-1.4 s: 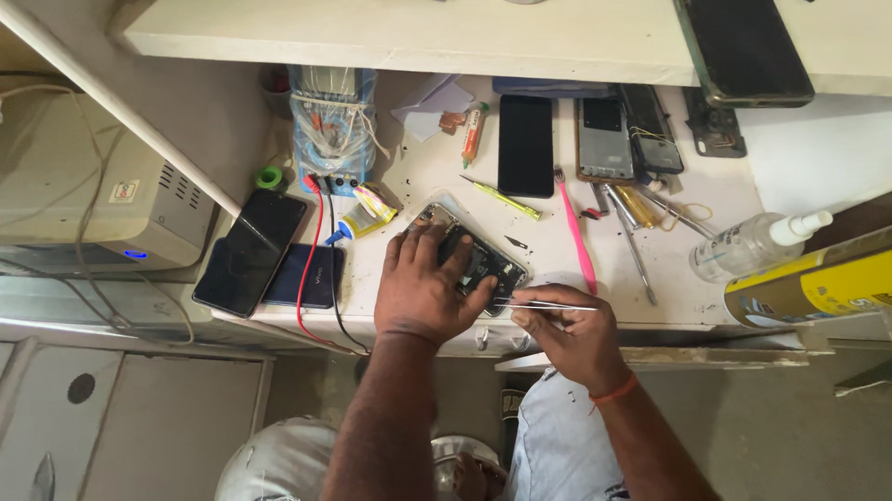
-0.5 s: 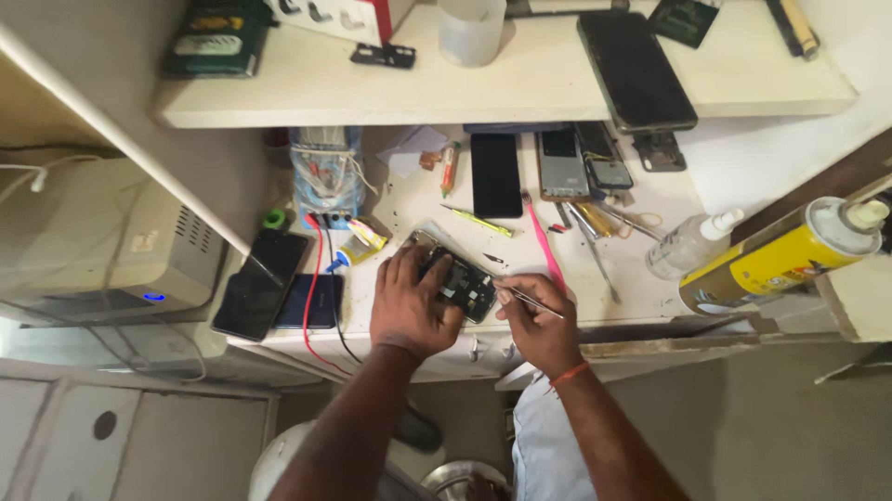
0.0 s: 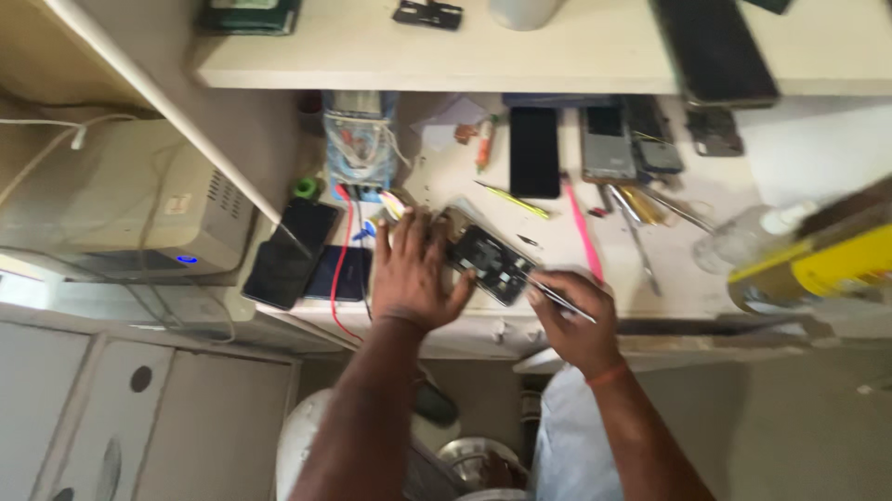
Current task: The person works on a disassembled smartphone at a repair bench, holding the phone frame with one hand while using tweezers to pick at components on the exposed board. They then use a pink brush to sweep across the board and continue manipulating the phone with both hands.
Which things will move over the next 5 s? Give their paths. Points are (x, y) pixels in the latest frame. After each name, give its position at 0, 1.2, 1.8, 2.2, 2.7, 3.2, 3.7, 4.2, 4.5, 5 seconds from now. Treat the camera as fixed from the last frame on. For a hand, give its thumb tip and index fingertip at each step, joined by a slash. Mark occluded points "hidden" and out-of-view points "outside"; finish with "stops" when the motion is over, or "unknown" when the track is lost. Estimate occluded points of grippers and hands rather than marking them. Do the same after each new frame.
metal tweezers: (560, 299) (538, 325) (537, 316) (517, 298) (517, 300) (518, 301) (491, 284) (537, 311) (502, 292) (539, 309)
disassembled smartphone with exposed board: (482, 257) (479, 250) (483, 248) (480, 244) (479, 244) (478, 245) (473, 240) (487, 246) (481, 242) (490, 246)
left hand: (471, 274)/(443, 220) (469, 271)/(449, 222) (451, 258)/(453, 224) stops
right hand: (532, 294)/(534, 279) (508, 315)/(510, 302) (505, 303)/(509, 297) (488, 288)/(495, 287) (489, 290)/(497, 288) (489, 290)/(499, 288) (465, 275)/(476, 272) (509, 301)/(515, 298) (476, 282)/(485, 279) (509, 298)/(518, 296)

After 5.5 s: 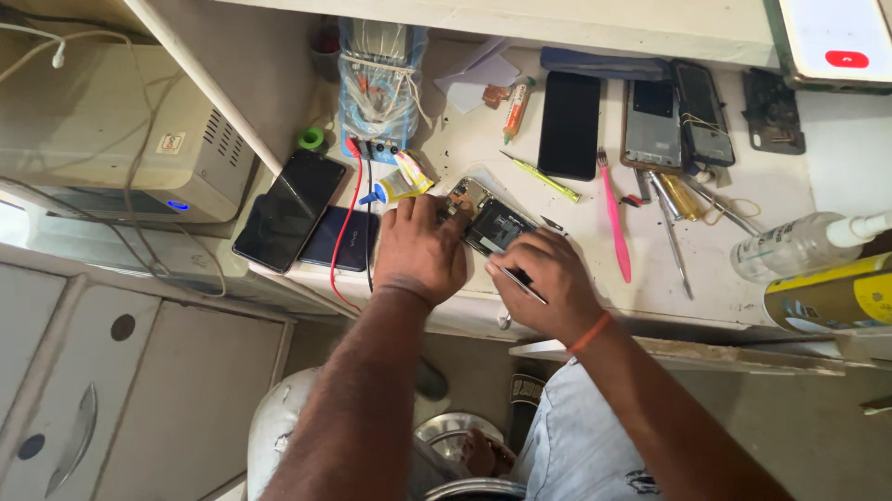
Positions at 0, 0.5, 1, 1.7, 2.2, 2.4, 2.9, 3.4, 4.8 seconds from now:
metal tweezers: (519, 283) (551, 304) (570, 317) (567, 313) (537, 269) (529, 272) (579, 305) (568, 314) (550, 315)
left hand: (457, 245)/(469, 206) (458, 243)/(469, 209) (457, 245)/(470, 206) (471, 248)/(476, 200) (488, 256)/(481, 216) (483, 258)/(482, 231) (467, 251)/(457, 228) (473, 247)/(452, 197) (472, 249)/(456, 207)
right hand: (490, 269)/(501, 268) (522, 290)/(532, 288) (534, 297)/(547, 298) (539, 297)/(548, 283) (504, 256)/(510, 248) (497, 263)/(500, 254) (549, 292)/(555, 281) (536, 297)/(542, 286) (520, 290)/(528, 288)

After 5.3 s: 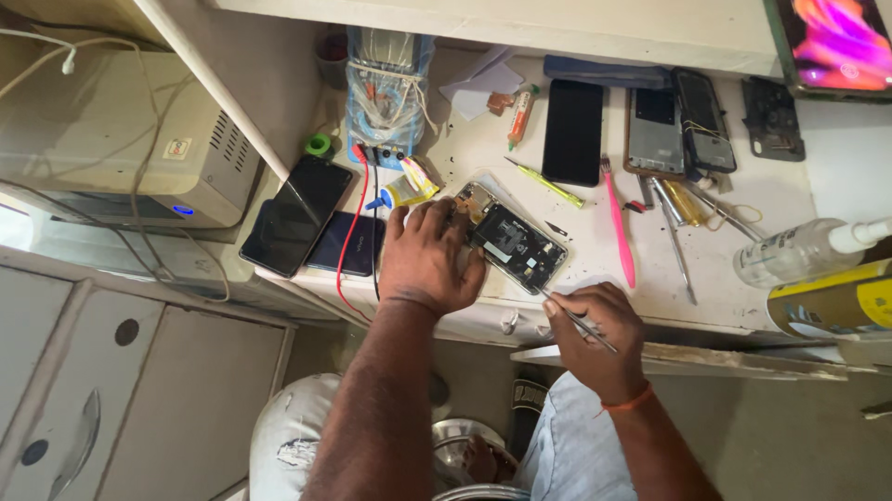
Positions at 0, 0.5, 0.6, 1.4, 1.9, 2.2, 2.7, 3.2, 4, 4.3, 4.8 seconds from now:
metal tweezers: (580, 323) (568, 323) (560, 323) (585, 305) (589, 316) (587, 317) (582, 312) (600, 311) (585, 321) (578, 319) (559, 309)
left hand: (476, 253)/(460, 210) (477, 253)/(461, 208) (478, 253)/(460, 208) (486, 256)/(463, 208) (487, 256)/(460, 209) (487, 255)/(460, 210) (470, 261)/(450, 191) (472, 252)/(442, 204) (473, 249)/(440, 207) (472, 249)/(441, 209) (460, 249)/(449, 214)
right hand: (550, 301)/(554, 300) (536, 305)/(542, 301) (530, 304)/(536, 300) (554, 307)/(555, 299) (558, 307)/(561, 305) (560, 306)/(564, 302) (548, 306)/(558, 299) (574, 308)/(580, 295) (570, 321)/(571, 309) (561, 316)/(562, 306) (534, 299)/(546, 301)

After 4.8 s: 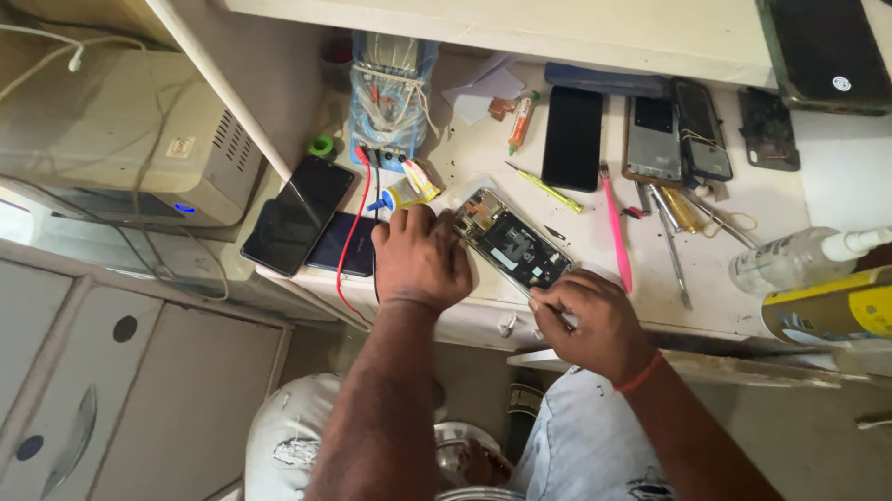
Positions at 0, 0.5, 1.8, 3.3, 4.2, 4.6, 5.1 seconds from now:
metal tweezers: (557, 312) (527, 286) (509, 276) (525, 289) stops
right hand: (533, 301)/(544, 303) (508, 279)/(524, 286) (489, 264)/(507, 275) (506, 281)/(505, 272) (501, 278)/(501, 275) (507, 278)/(505, 265) (509, 279)/(505, 270)

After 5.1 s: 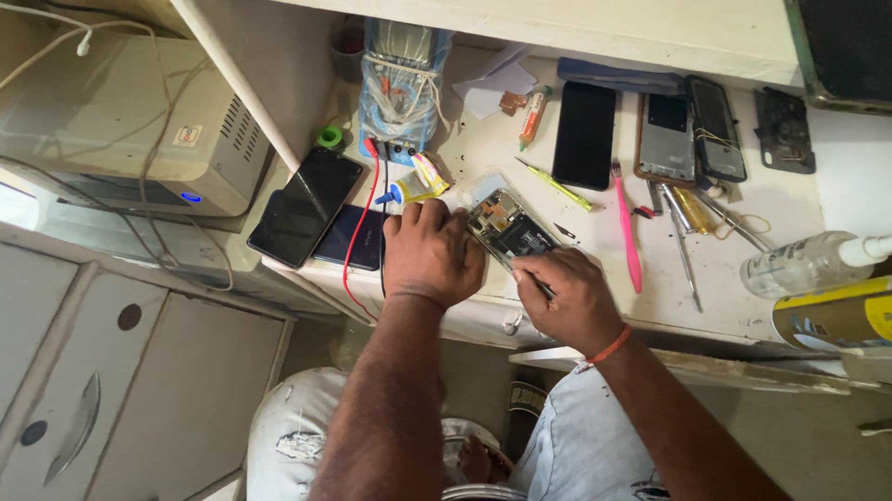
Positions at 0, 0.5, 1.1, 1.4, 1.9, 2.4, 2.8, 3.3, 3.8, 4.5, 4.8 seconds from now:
metal tweezers: (535, 283) (537, 283) (527, 283) (525, 282) (535, 286) (525, 282) (528, 286) (534, 287) (592, 253) (555, 171) (553, 169)
left hand: (473, 243)/(464, 214) (473, 243)/(464, 214) (473, 243)/(464, 217) (474, 244)/(465, 217) (473, 243)/(464, 216) (474, 245)/(465, 216) (475, 245)/(466, 216) (476, 245)/(465, 216) (485, 248)/(466, 215) (489, 252)/(455, 234) (489, 250)/(462, 239)
right hand: (519, 275)/(516, 266) (519, 274)/(515, 268) (514, 274)/(512, 267) (515, 274)/(515, 271) (519, 277)/(526, 279) (510, 270)/(520, 278) (517, 276)/(521, 275) (517, 271)/(525, 274) (573, 265)/(582, 231) (545, 162)/(538, 170) (539, 165)/(536, 173)

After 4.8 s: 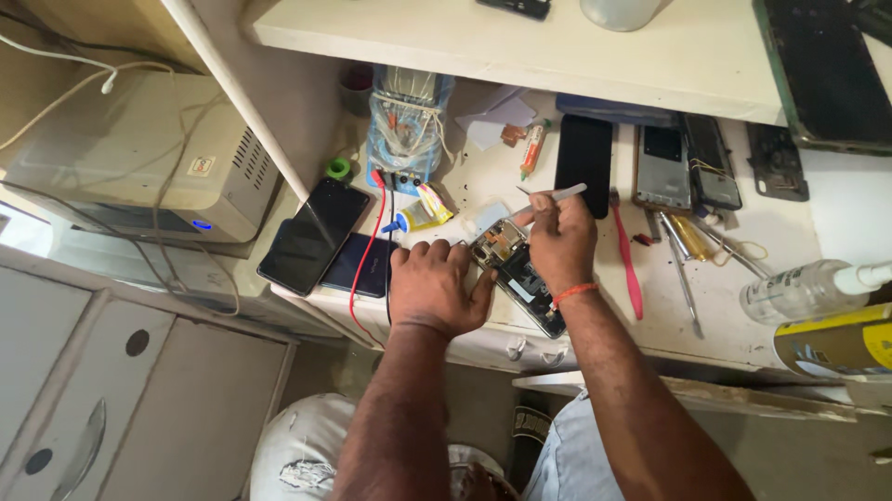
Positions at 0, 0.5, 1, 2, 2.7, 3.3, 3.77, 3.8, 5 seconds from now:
metal tweezers: (552, 196) (549, 198) (553, 196) (535, 202) (527, 206) (511, 223) stops
right hand: (538, 193)/(535, 200) (531, 197)/(528, 201) (536, 197)/(532, 200) (523, 203)/(517, 205) (515, 207)/(510, 210) (502, 223)/(500, 224) stops

